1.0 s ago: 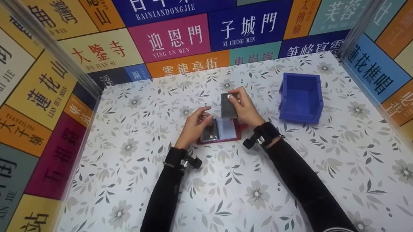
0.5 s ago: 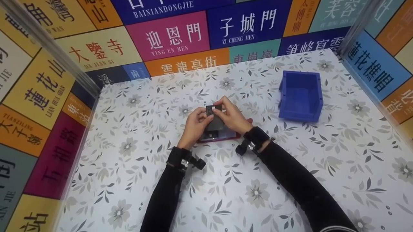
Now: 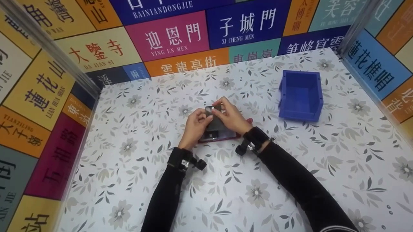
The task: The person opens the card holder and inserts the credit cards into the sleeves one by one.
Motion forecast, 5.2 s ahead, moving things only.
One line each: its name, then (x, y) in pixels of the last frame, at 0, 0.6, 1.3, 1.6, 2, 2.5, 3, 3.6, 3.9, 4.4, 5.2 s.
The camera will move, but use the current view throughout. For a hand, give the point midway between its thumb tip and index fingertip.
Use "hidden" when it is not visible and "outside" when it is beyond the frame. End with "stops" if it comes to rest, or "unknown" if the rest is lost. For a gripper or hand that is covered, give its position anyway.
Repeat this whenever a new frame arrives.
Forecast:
black credit card: (214, 118) (208, 115) (210, 123) (212, 125) (214, 126) (213, 122) (216, 126) (223, 126) stops
left hand: (216, 113) (211, 110) (212, 118) (213, 120) (215, 120) (214, 117) (217, 119) (225, 124) (228, 131) (227, 132) (208, 126)
right hand: (217, 104) (229, 117) (233, 124) (234, 123) (234, 123) (234, 124) (234, 124) (234, 124) (234, 125) (235, 126) (238, 123)

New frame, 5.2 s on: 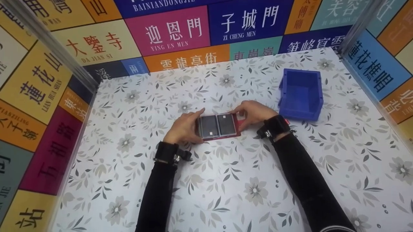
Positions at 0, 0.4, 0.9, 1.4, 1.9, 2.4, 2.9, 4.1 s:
red card holder: (218, 126) (219, 126) (228, 123) (229, 123) (229, 123) (230, 124) (230, 124) hidden
left hand: (208, 123) (209, 119) (230, 121) (235, 124) stops

